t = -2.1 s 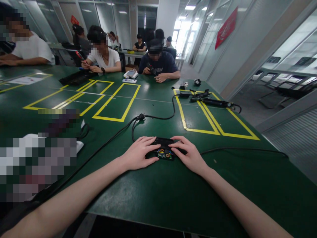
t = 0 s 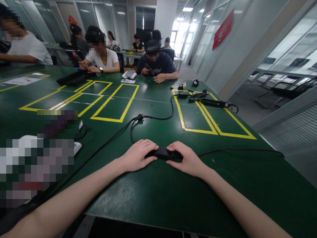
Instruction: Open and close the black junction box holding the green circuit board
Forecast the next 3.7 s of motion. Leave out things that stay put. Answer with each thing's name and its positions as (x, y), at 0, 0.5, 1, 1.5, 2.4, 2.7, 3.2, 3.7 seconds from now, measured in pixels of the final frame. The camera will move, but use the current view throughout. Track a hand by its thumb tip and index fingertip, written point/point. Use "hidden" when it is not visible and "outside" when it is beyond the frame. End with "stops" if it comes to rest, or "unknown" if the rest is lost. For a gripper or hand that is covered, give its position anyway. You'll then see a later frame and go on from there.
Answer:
left hand: (171, 159)/(173, 153) (172, 161)/(175, 150) (173, 161)/(176, 153) (177, 162)/(178, 153) (177, 162)/(179, 153) (176, 162)/(179, 153) (176, 161)/(179, 152) (174, 158)/(181, 149)
right hand: (183, 161)/(183, 154) (182, 159)/(183, 154) (179, 163)/(177, 156) (179, 162)/(178, 157) (178, 162)/(176, 156) (177, 163)/(177, 156) (179, 162)/(177, 155) (185, 159)/(188, 154)

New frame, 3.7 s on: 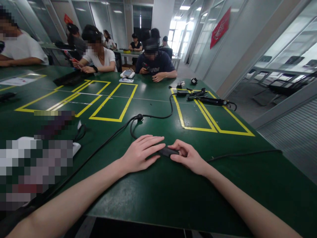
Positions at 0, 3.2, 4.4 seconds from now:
black junction box base: (167, 155) (219, 130) hidden
left hand: (174, 157)/(181, 148) (172, 162)/(174, 162) (173, 163)/(175, 161)
right hand: (186, 157)/(188, 153) (239, 131)/(242, 128) unknown

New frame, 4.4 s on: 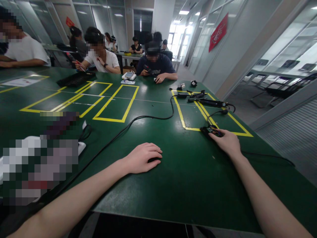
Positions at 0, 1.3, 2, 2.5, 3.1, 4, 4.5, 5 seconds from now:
left hand: (175, 162)/(178, 160) (177, 166)/(178, 153) (178, 163)/(174, 151) (178, 164)/(173, 150) (172, 151)/(172, 151) (170, 146)/(161, 155) (171, 150)/(162, 157) (169, 149)/(166, 153)

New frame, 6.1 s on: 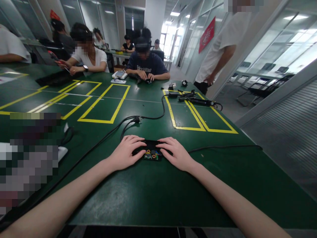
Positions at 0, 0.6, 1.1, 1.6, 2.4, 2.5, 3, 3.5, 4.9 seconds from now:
black junction box lid: (153, 144) (153, 144) (153, 146) (153, 146) (153, 148) (153, 147) (153, 149) (153, 155) (154, 155)
left hand: (159, 151)/(162, 148) (159, 152)/(162, 150) (159, 152)/(162, 141) (160, 153)/(165, 142) (160, 153)/(166, 140) (159, 153)/(167, 139) (162, 162)/(167, 146) (162, 162)/(165, 154) (166, 160)/(164, 153)
right hand: (176, 150)/(169, 148) (176, 149)/(171, 141) (176, 149)/(171, 143) (176, 149)/(172, 144) (177, 150)/(173, 146) (177, 150)/(172, 146) (177, 154)/(173, 149) (175, 164)/(172, 155) (172, 161)/(169, 154)

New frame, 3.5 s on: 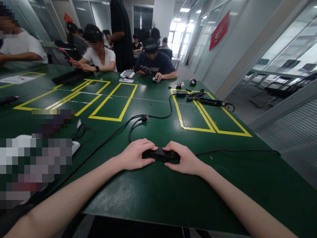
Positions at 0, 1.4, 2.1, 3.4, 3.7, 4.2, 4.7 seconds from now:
left hand: (169, 160)/(172, 152) (173, 158)/(170, 152) (172, 157)/(173, 147) (174, 161)/(176, 151) (175, 160)/(177, 151) (176, 160)/(176, 151) (177, 162)/(172, 154)
right hand: (181, 163)/(179, 154) (179, 160)/(176, 153) (178, 160)/(178, 152) (178, 161)/(176, 154) (178, 161)/(175, 154) (182, 161)/(174, 154) (180, 164)/(172, 151)

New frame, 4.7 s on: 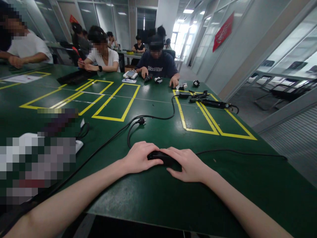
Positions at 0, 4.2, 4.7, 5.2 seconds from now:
green circuit board with black cable: hidden (231, 134) (238, 131) hidden
black junction box base: (165, 163) (223, 131) (226, 134) hidden
left hand: (179, 163)/(174, 155) (173, 153)/(173, 156) stops
right hand: (183, 166)/(174, 153) (242, 135)/(243, 133) (249, 133)/(253, 130) unknown

